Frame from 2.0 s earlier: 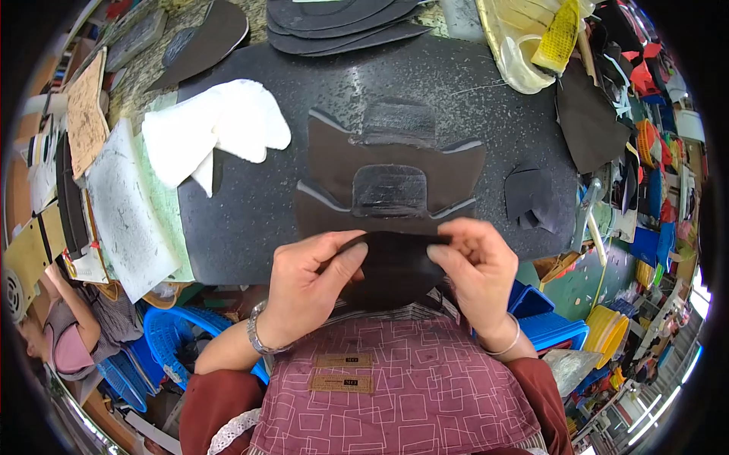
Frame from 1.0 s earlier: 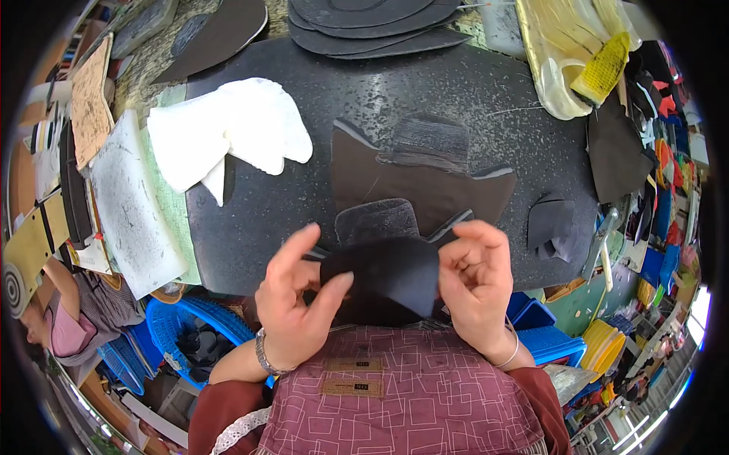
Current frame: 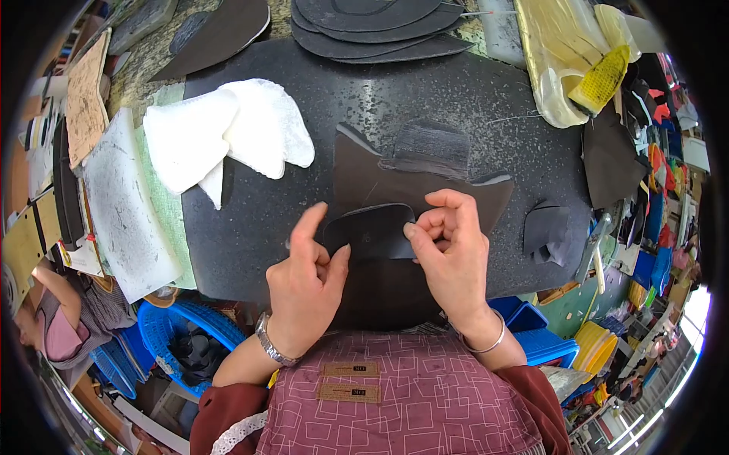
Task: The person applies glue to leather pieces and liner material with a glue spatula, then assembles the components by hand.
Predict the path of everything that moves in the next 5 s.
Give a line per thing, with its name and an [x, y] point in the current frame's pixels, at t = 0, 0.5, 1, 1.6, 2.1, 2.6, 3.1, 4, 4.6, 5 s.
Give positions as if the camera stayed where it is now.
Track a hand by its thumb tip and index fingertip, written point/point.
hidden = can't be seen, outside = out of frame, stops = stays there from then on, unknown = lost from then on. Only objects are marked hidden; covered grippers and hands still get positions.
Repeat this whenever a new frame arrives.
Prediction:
black rounded leather patch: [369, 233] [372, 232] [398, 225] [398, 225] [398, 225] [398, 225] [398, 225] [398, 225] hidden hidden
black rounded leather patch: [547, 231] [547, 231] [484, 223] [542, 198] [471, 284] [426, 170] [426, 154] stops
black rounded leather patch: hidden hidden hidden hidden [541, 211] [541, 211] [541, 211] [536, 207] [429, 289] [400, 214]
brown-lined shoe upper: [379, 284] [398, 276] [400, 276] [400, 276] [400, 276] [400, 276] [400, 276] [400, 276] hidden hidden
brown-lined shoe upper: [223, 34] [223, 34] [223, 34] [223, 34] [223, 34] [223, 34] [223, 34] [219, 14] [396, 268] [396, 268]
left hand: [341, 252]/[317, 210] [393, 318]/[413, 255] [445, 261]/[447, 178] [412, 252]/[412, 192] [436, 279]/[460, 275] [392, 165]/[376, 94] [386, 147]/[387, 91] [216, 7]/[214, 4] [410, 310]/[397, 217] [358, 208]/[336, 133]
right hand: [409, 231]/[428, 200] [544, 223]/[565, 213] [525, 227]/[543, 223] [571, 204]/[571, 199] [564, 228]/[584, 203] [463, 180]/[480, 153] [456, 169]/[470, 154] [550, 190]/[564, 194] [455, 271]/[459, 254] [435, 227]/[455, 202]

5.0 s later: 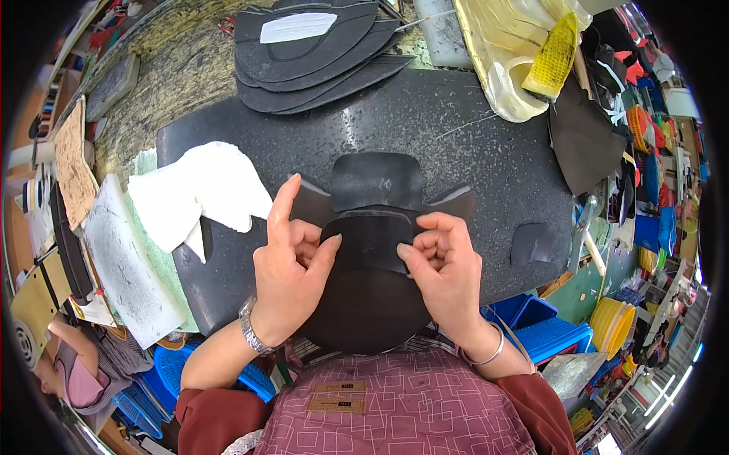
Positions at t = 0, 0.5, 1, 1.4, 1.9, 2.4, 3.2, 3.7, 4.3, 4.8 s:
black rounded leather patch: [368, 242] [373, 235] [366, 224] [359, 277] [343, 174] [334, 166] [92, 267] stops
brown-lined shoe upper: [367, 298] [367, 298] [366, 276] [369, 341] [365, 246] [354, 231] [98, 279] [109, 283] stops
black shoe upper with white tape: [301, 35] [301, 35] [301, 35] [301, 35] [301, 35] [298, 33] [383, 236] [385, 263] stops
white crescent toe padding: [163, 207] [163, 207] [163, 207] [163, 207] [163, 207] [163, 207] [163, 207] [170, 195] [90, 225] [384, 281]
left hand: [326, 244]/[291, 180] [333, 236]/[329, 196] [359, 336]/[394, 330] [347, 368]/[367, 367] [355, 316]/[395, 286] [393, 277]/[429, 261] [133, 279]/[116, 263] [219, 173]/[198, 172] [36, 248]/[35, 242] [335, 257]/[325, 228]
right hand: [403, 250]/[419, 223] [401, 242]/[405, 231] [388, 154]/[401, 140] [402, 149]/[407, 120] [367, 153]/[376, 130] [333, 77]/[336, 45] [392, 305]/[377, 282] [221, 257]/[204, 211] [202, 236]/[200, 209] [431, 253]/[432, 244]

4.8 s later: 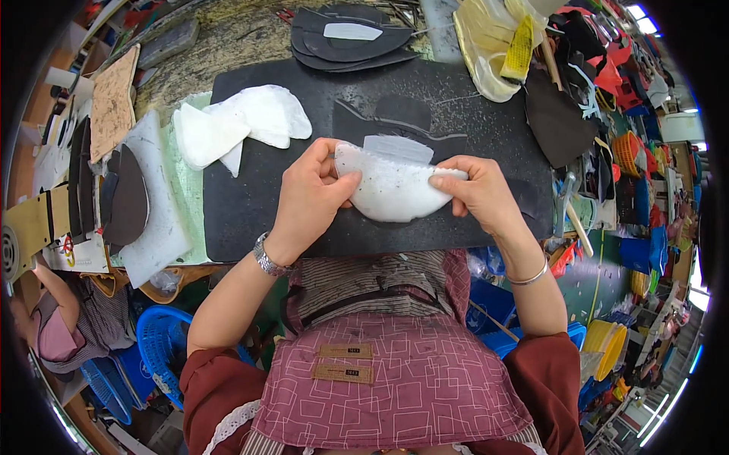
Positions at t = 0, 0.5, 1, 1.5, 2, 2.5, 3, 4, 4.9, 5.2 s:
white crescent toe padding: [395, 187] [393, 197] [387, 203] [380, 205] stops
brown fabric liner: [560, 125] [560, 125] [559, 123] [523, 168] [577, 232] [500, 213] [452, 169] [474, 257] [429, 209] [422, 234]
left hand: [356, 170]/[349, 152] [353, 189]/[352, 158] [388, 293]/[407, 229] [529, 201]/[545, 191] [559, 247]/[575, 220] [443, 205]/[453, 206] [427, 128]/[421, 132] [374, 257]/[372, 221] [325, 258]/[295, 213] [376, 213]/[380, 198]
right hand: [432, 178]/[432, 177] [423, 192]/[426, 191] [549, 156]/[559, 146] [550, 218]/[547, 228] [567, 236]/[562, 244] [439, 251]/[439, 252] [459, 229]/[469, 235] [516, 210]/[479, 185] [477, 161]/[435, 145] [480, 185]/[435, 169]

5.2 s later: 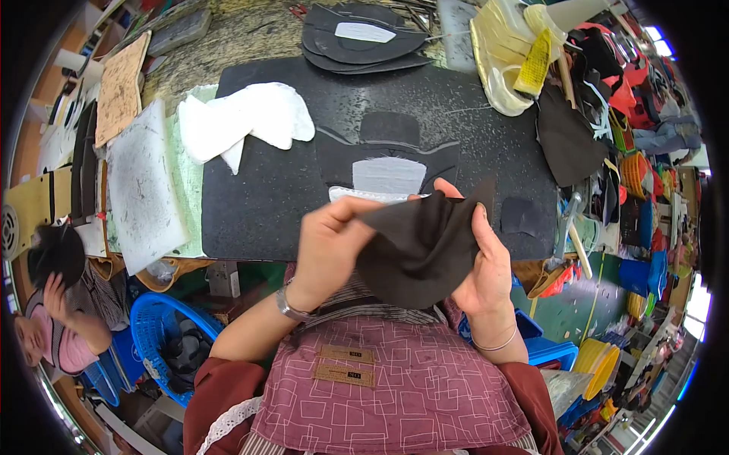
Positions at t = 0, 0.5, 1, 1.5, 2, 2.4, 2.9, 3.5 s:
black shoe upper with white tape: [364, 36] [364, 36] [364, 36] [364, 36] [360, 34] [354, 43] [396, 172] [396, 172]
white crescent toe padding: [211, 130] [211, 130] [211, 130] [211, 130] [211, 130] [218, 129] [222, 132] [251, 111]
brown fabric liner: [419, 248] [393, 272] [386, 197] [392, 196] [390, 194] [390, 194] hidden hidden
left hand: [374, 223]/[380, 209] [320, 226]/[317, 221] [319, 163]/[314, 168] [406, 212]/[420, 173] [365, 186]/[365, 142] [224, 154]/[221, 149] [225, 123]/[227, 125] [244, 164]/[242, 134]
right hand: [482, 204]/[437, 183] [458, 243]/[460, 238] [439, 182]/[445, 185] [435, 181]/[453, 190] [360, 64]/[370, 46] [405, 79]/[387, 58] [245, 149]/[238, 142] [247, 152]/[248, 122]

